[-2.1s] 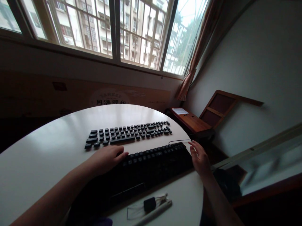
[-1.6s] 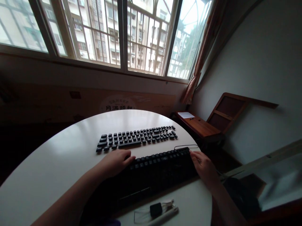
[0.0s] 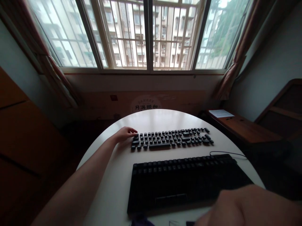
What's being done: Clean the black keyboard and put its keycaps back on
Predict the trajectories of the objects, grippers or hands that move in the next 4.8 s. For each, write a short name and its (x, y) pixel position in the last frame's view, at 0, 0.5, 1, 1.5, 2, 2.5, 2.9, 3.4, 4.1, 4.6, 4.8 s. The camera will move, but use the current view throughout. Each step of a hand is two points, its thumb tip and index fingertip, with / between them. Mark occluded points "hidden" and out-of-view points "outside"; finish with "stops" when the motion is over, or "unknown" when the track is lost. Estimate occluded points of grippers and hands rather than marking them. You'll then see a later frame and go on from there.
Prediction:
wide black keycap: (136, 135) (136, 134) (135, 165) (135, 180) (137, 182) (138, 183) (138, 183) (138, 184) hidden hidden hidden
left hand: (137, 135)/(136, 134) (137, 135)/(137, 134) (132, 167)/(135, 165) (132, 183)/(135, 181) (134, 185)/(138, 182) (134, 185)/(139, 183) (135, 185)/(139, 182) (136, 185)/(137, 185) (133, 184)/(135, 186) (131, 181)/(131, 179) (130, 178)/(129, 180)

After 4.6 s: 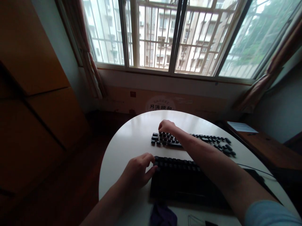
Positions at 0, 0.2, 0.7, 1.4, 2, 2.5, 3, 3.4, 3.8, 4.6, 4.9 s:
small black keycap: (159, 131) (159, 128) (165, 164) (164, 171) (164, 171) (164, 170) (164, 169) (164, 170) (164, 171) hidden hidden
left hand: (153, 167)/(154, 165) (153, 164)/(153, 165) (150, 155)/(147, 153) (162, 149)/(156, 153) (161, 153)/(155, 154) (162, 153)/(155, 154) (161, 154)/(155, 155) (161, 154)/(155, 155) (162, 154)/(155, 155) (164, 172)/(166, 158) (163, 171)/(166, 158)
right hand: (161, 132)/(159, 131) (159, 128)/(158, 128) (167, 165)/(166, 164) (164, 174)/(164, 173) (165, 173)/(165, 176) (165, 173)/(164, 172) (166, 173)/(164, 172) (166, 173)/(165, 175) (166, 174)/(164, 176) (174, 134)/(170, 133) (166, 131)/(164, 130)

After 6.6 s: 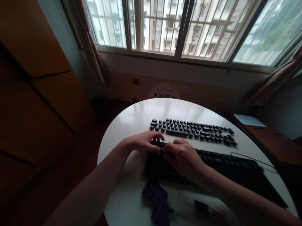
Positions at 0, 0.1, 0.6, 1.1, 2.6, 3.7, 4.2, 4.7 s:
small black keycap: (168, 120) (168, 120) (168, 120) (168, 120) (166, 116) (169, 155) (169, 156) hidden
left hand: (160, 151)/(164, 141) (160, 151)/(164, 142) (161, 152)/(164, 143) (163, 153)/(165, 143) (163, 153)/(165, 144) (163, 147)/(165, 143) (167, 152)/(171, 144) (168, 154)/(169, 144)
right hand: (167, 155)/(165, 153) (167, 155)/(165, 154) (167, 156)/(164, 152) (165, 153)/(162, 151) (166, 118)/(167, 117) (172, 158)/(169, 161) (178, 160)/(167, 159) (180, 124)/(174, 123)

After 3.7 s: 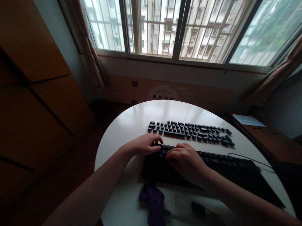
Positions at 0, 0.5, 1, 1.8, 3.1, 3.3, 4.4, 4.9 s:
small black keycap: (169, 122) (169, 122) (169, 122) (167, 118) (172, 153) (172, 155) stops
left hand: (160, 149)/(163, 145) (165, 154)/(168, 147) (165, 156)/(167, 146) (165, 157)/(166, 146) (170, 154)/(170, 148) (170, 150)/(171, 146) (162, 150)/(167, 147) (172, 156)/(169, 147)
right hand: (169, 160)/(166, 163) (176, 162)/(164, 161) (177, 126)/(172, 125) (168, 118)/(166, 118) (176, 158)/(171, 152) (175, 159)/(170, 151) (174, 159)/(172, 156) (175, 158)/(171, 149)

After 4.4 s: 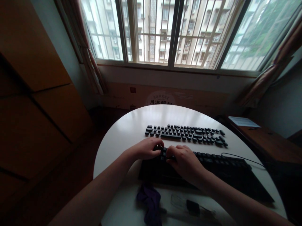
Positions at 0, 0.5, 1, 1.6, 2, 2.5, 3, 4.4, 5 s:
small black keycap: (169, 126) (169, 126) (169, 126) (165, 118) (173, 152) (173, 158) (174, 156) (172, 159) hidden
left hand: (159, 152)/(163, 149) (168, 157)/(165, 149) (168, 159)/(165, 149) (169, 158)/(165, 150) (168, 152)/(165, 150) (170, 149)/(166, 151) (170, 145)/(164, 150) (171, 153)/(169, 148) (173, 158)/(174, 149)
right hand: (170, 160)/(168, 157) (171, 159)/(166, 150) (173, 124)/(171, 123) (165, 119)/(165, 119) (175, 156)/(174, 155) (173, 161)/(172, 163) (175, 158)/(174, 157) (181, 163)/(172, 162) (186, 140)/(180, 139)

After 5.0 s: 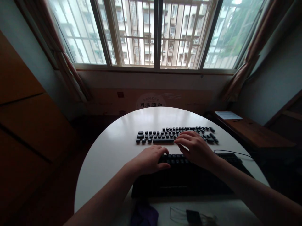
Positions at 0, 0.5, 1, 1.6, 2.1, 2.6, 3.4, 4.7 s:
small black keycap: (164, 129) (164, 129) (163, 129) (176, 150) (169, 164) (171, 165) hidden hidden
small black keycap: (168, 129) (168, 129) (168, 129) (168, 129) (168, 129) (168, 129) (168, 129) (186, 142)
left hand: (169, 167)/(169, 155) (168, 167)/(168, 156) (167, 165)/(168, 157) (161, 158)/(165, 155) (160, 165)/(167, 167) (166, 166)/(171, 171) (162, 167)/(171, 172) (162, 158)/(165, 161)
right hand: (180, 144)/(174, 145) (166, 128)/(164, 127) (165, 129)/(162, 130) (180, 152)/(178, 148) (177, 168)/(172, 164) (177, 168)/(171, 165) (175, 133)/(171, 133) (188, 145)/(188, 142)

